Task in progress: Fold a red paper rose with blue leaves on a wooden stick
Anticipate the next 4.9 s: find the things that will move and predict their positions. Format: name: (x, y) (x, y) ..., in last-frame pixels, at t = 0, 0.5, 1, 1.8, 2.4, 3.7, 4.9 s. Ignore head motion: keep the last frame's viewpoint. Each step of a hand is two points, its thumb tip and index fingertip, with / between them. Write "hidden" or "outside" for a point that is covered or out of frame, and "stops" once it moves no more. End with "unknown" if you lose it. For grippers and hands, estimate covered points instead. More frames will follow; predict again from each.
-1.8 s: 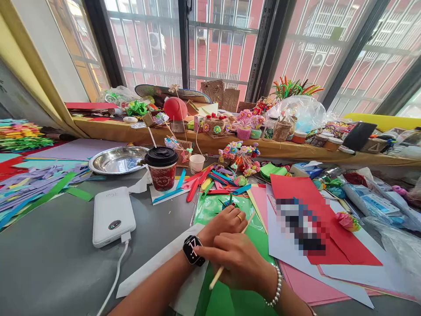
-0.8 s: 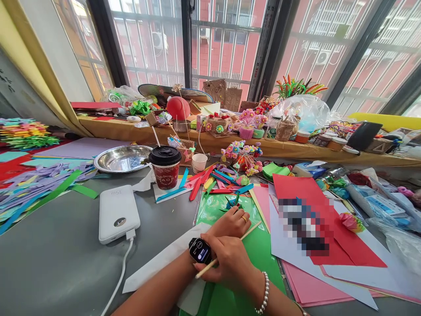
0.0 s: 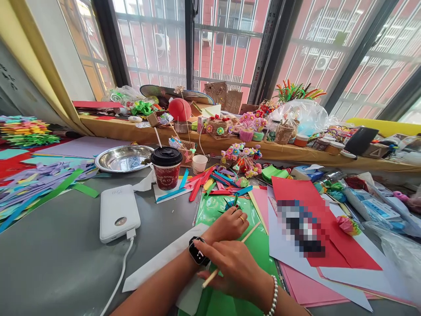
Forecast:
right hand: (201, 277)/(197, 245) (190, 269)/(200, 239) (199, 287)/(200, 244) (200, 289)/(195, 255) (193, 287)/(193, 246) (196, 282)/(199, 237) (205, 274)/(204, 244)

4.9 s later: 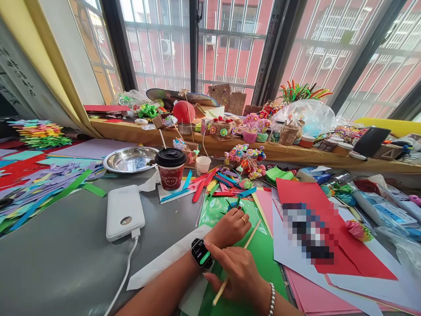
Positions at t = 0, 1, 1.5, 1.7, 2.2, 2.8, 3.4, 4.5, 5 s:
right hand: (207, 276)/(206, 245) (198, 289)/(198, 248) (199, 289)/(200, 245) (196, 291)/(197, 246) (198, 289)/(199, 245) (194, 296)/(197, 249) (203, 286)/(201, 254) (207, 284)/(203, 255) (208, 281)/(203, 256)

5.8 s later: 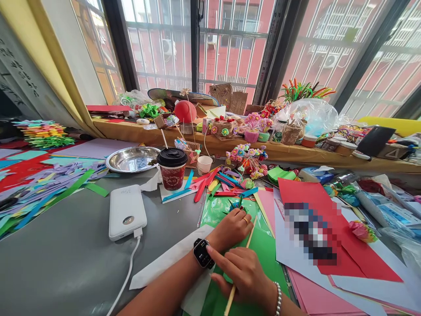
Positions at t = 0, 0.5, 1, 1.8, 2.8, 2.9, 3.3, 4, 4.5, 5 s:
wooden stick: (241, 266) (243, 262) (242, 263) (237, 261) (241, 263) (242, 262) (256, 252) (266, 235) stops
right hand: (213, 276)/(208, 251) (215, 269)/(210, 245) (214, 270)/(210, 245) (205, 280)/(203, 244) (211, 275)/(206, 253) (214, 271)/(208, 247) (229, 251)/(224, 234) (242, 228)/(238, 220) (241, 227)/(236, 219) (238, 227)/(235, 214)

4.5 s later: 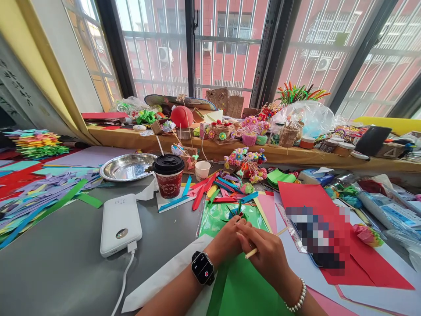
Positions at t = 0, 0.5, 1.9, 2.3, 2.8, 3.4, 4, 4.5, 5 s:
wooden stick: (266, 243) (265, 243) (284, 246) (279, 245) (280, 246) (281, 247) (282, 247) (261, 257) (254, 267)
left hand: (250, 235)/(248, 238) (248, 236)/(249, 236) (247, 229)/(248, 231) (248, 230)/(248, 231) (248, 230)/(248, 231) (248, 230)/(249, 230) (248, 228)/(250, 227) (248, 232)/(249, 232) (247, 230)/(248, 231)
right hand: (241, 236)/(236, 227) (239, 236)/(234, 222) (260, 234)/(255, 237) (257, 233)/(252, 238) (254, 234)/(251, 237) (253, 236)/(251, 238) (255, 237)/(247, 228) (247, 259)/(224, 234) (242, 287)/(210, 263)

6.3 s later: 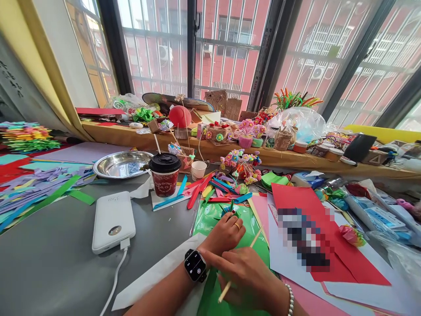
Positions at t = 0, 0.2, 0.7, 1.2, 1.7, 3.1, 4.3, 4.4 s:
wooden stick: (240, 264) (238, 267) (241, 264) (278, 231) (276, 229) (282, 229) (274, 237) (274, 236)
red and blue paper rose with green leaves: (230, 213) (230, 213) (230, 213) (228, 215) (235, 214) (237, 236) (235, 242) (235, 243)
right hand: (226, 279)/(202, 253) (224, 281)/(201, 256) (225, 272)/(204, 245) (253, 222)/(247, 214) (248, 224)/(242, 217) (248, 227)/(243, 225) (244, 233)/(244, 228) (243, 233)/(243, 228)

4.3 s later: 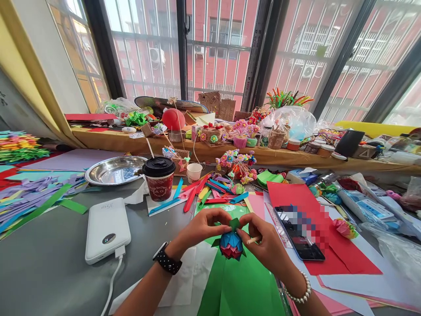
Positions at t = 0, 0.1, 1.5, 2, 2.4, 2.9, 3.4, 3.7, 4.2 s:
wooden stick: (268, 235) (268, 235) (275, 234) (278, 232) (269, 236) (271, 236) (265, 237) (263, 239) (259, 240)
red and blue paper rose with green leaves: (231, 243) (231, 244) (235, 229) (235, 232) (234, 229) (234, 234) (230, 241) (229, 249) (227, 247)
left hand: (232, 229)/(231, 226) (232, 230)/(231, 227) (237, 238)/(238, 218) (237, 242)/(233, 231) (239, 237)/(236, 225) (240, 246)/(233, 229) (232, 232)/(232, 229) (228, 239)/(232, 240) (224, 235)/(227, 236)
right hand: (240, 233)/(239, 229) (239, 233)/(238, 229) (249, 222)/(247, 223) (247, 224)/(242, 222) (246, 226)/(239, 220) (244, 227)/(240, 226) (239, 230)/(233, 230) (237, 236)/(233, 236) (237, 237)/(230, 235)

